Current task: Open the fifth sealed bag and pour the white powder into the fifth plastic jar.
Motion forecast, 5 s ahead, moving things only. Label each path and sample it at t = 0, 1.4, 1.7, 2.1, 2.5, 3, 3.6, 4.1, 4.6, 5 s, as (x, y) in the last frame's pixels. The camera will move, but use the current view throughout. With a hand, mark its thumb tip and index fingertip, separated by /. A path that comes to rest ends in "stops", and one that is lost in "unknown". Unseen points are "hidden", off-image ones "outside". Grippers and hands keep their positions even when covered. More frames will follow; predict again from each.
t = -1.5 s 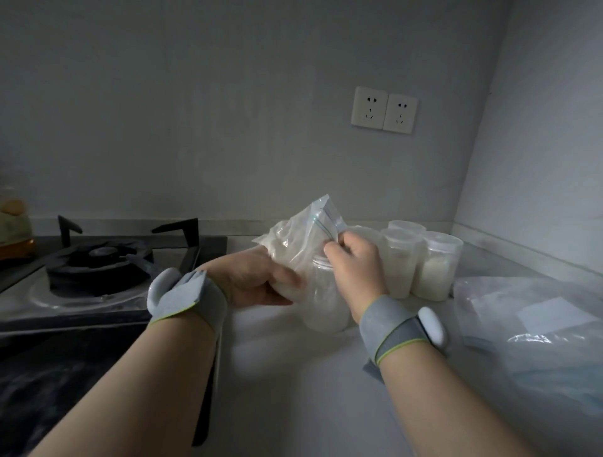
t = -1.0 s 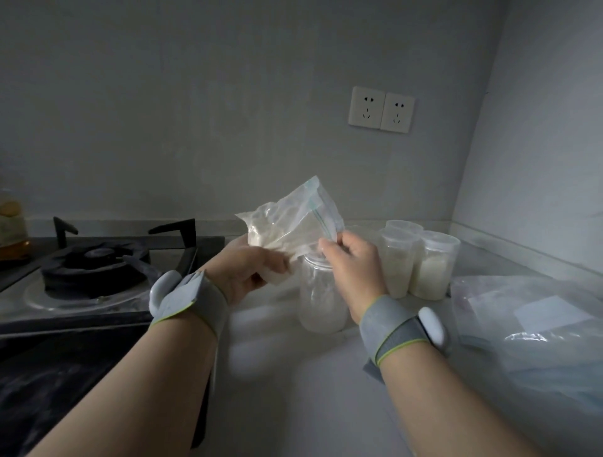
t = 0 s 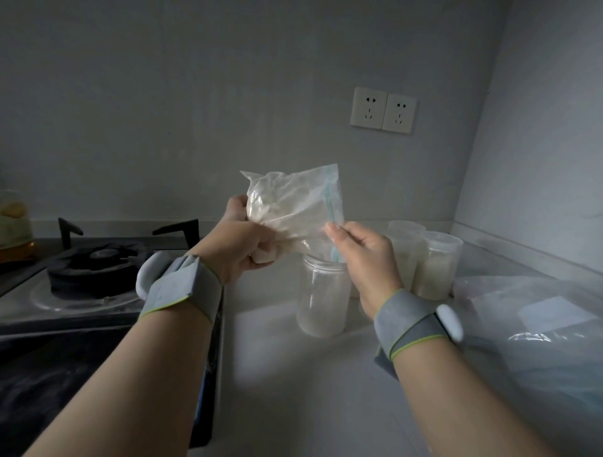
clear zip bag of white powder: (294, 209) (294, 207) (302, 209) (304, 206) (307, 206) (306, 195) (307, 193) (312, 189) stops
left hand: (269, 240)/(268, 199) (259, 230)/(273, 197) (269, 231)/(281, 207) (270, 226)/(287, 198) (274, 231)/(279, 202) (276, 227)/(287, 200) (271, 222)/(287, 205) (274, 215)/(279, 201) (273, 213)/(281, 197) (272, 215)/(281, 196)
right hand: (324, 222)/(322, 232) (325, 226)/(325, 224) (325, 214)/(325, 224) (317, 222)/(322, 237) (332, 214)/(336, 222) (334, 210)/(337, 213) stops

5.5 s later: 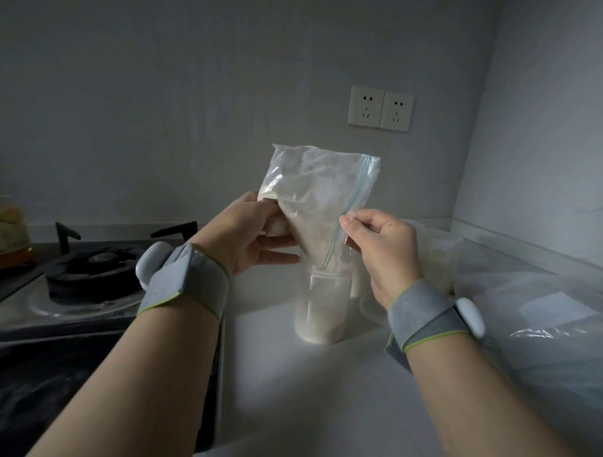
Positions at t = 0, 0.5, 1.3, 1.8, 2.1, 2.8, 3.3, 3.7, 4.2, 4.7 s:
clear zip bag of white powder: (318, 198) (317, 186) (318, 186) (318, 185) (319, 185) (319, 185) (320, 183) (321, 180) (324, 175) (324, 172)
left hand: (284, 212)/(292, 207) (280, 201)/(282, 193) (279, 196)/(284, 186) (272, 190)/(276, 183) (274, 187)/(278, 181) (273, 191)/(277, 178) (267, 183)/(269, 175) (279, 193)/(281, 183) (277, 172)/(285, 172) (277, 168)/(284, 166)

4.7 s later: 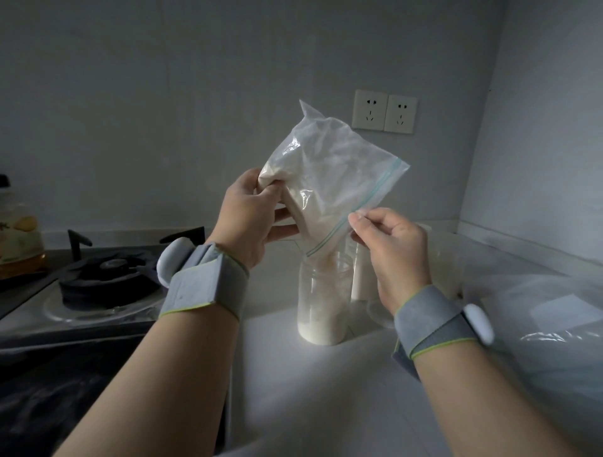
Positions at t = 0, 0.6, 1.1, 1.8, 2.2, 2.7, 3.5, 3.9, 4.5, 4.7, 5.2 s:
clear zip bag of white powder: (330, 177) (333, 180) (334, 198) (334, 203) (333, 206) (330, 208) (334, 205) (332, 205) (335, 200) stops
left hand: (283, 174)/(290, 171) (285, 180)/(295, 175) (281, 213)/(281, 201) (262, 198)/(266, 188) (259, 200)/(261, 188) (259, 200)/(266, 196) (266, 189)/(269, 193) (263, 187)/(268, 192) (269, 184)/(270, 188) (268, 181)/(270, 186) (268, 173)/(272, 180)
right hand: (348, 210)/(355, 214) (339, 216)/(349, 217) (335, 221)/(336, 224) (332, 221)/(342, 241) (335, 221)/(335, 233) (337, 221)/(343, 232) (337, 220)/(341, 226) (337, 229)/(340, 235) (342, 221)/(345, 235) (341, 221)/(341, 235) (343, 218)/(343, 228)

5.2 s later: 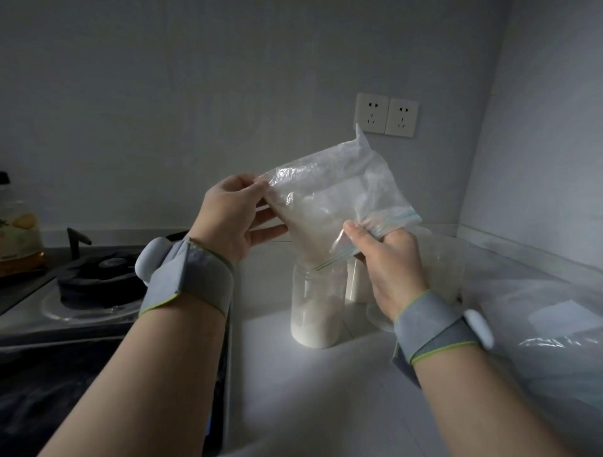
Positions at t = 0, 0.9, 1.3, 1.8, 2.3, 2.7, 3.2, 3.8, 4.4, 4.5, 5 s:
clear zip bag of white powder: (336, 198) (336, 203) (340, 199) (341, 199) (336, 199) (337, 198) (339, 197) (356, 194) (363, 193) (358, 198) (354, 192)
left hand: (269, 175)/(273, 181) (287, 214)/(295, 215) (283, 193)/(292, 193) (273, 162)/(281, 165) (262, 159)/(269, 164) (259, 158)/(263, 164) (301, 203)/(306, 205) (302, 184)/(314, 183) (319, 195)/(328, 202) (318, 195)/(328, 203) (304, 190)/(316, 201)
right hand: (343, 220)/(344, 230) (340, 221)/(343, 231) (341, 224)/(342, 231) (343, 222)/(337, 222) (342, 223)/(346, 224) (344, 223)/(348, 224) (342, 218)/(351, 228) (331, 227)/(335, 226) (337, 222)/(339, 222) (330, 225)/(334, 229) (324, 223)/(326, 243)

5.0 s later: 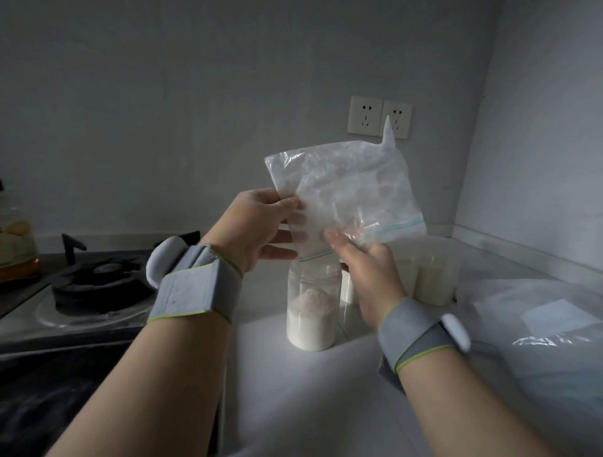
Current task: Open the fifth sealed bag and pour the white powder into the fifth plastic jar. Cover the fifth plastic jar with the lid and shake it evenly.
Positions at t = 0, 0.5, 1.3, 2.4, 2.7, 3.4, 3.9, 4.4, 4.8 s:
clear zip bag of white powder: (347, 195) (341, 190) (338, 196) (345, 194) (353, 193) (385, 201) (559, 240) (555, 285) (520, 324)
clear plastic jar: (314, 304) (314, 304) (314, 304) (314, 304) (314, 304) (314, 304) (314, 304) (314, 304) (342, 323)
left hand: (298, 193)/(309, 204) (300, 191)/(312, 199) (276, 158)/(278, 160) (298, 204)/(301, 210) (319, 215)/(309, 226) (354, 274)/(323, 259) (433, 294)/(384, 283) (449, 303)/(391, 272) (383, 298)/(334, 263)
right hand: (317, 226)/(320, 246) (323, 230)/(323, 245) (323, 241)/(326, 240) (329, 232)/(331, 234) (336, 233)/(340, 241) (373, 234)/(380, 240) (536, 259)/(541, 267) (582, 287)/(593, 279) (413, 330)/(415, 321)

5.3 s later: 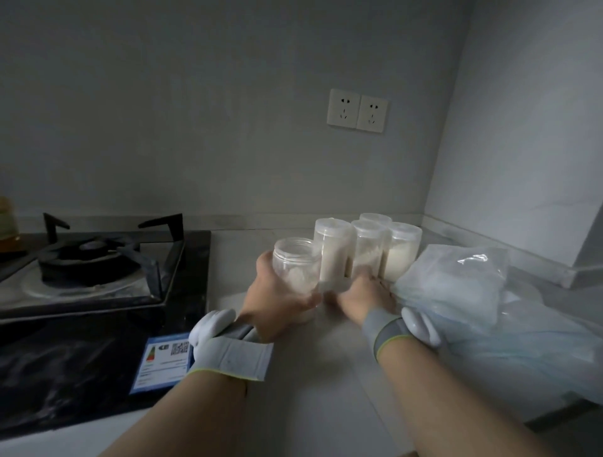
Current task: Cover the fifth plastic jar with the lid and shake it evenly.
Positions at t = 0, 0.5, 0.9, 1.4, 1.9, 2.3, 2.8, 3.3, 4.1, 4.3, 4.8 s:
clear plastic jar: (296, 276) (278, 269) (291, 272) (312, 273) (316, 274) (321, 274) (320, 273) (319, 272) stops
clear plastic jar lid: (345, 296) (331, 280) (336, 263) (335, 253) (339, 253) (341, 253) (338, 253) (336, 253) (337, 256) (334, 255) (332, 255)
left hand: (323, 294)/(281, 253) (315, 279)/(272, 256) (319, 289)/(287, 257) (324, 297)/(303, 254) (332, 298)/(313, 260) (334, 295)/(312, 260) (334, 294)/(311, 260) (332, 298)/(306, 264) stops
right hand: (326, 292)/(353, 274) (311, 284)/(334, 257) (317, 259)/(339, 239) (330, 239)/(334, 236) (329, 241)/(334, 241) (339, 237)/(345, 248) (334, 236)/(341, 246) (333, 237)/(342, 249) (325, 245)/(341, 251) (324, 249)/(342, 252) (323, 243)/(344, 252)

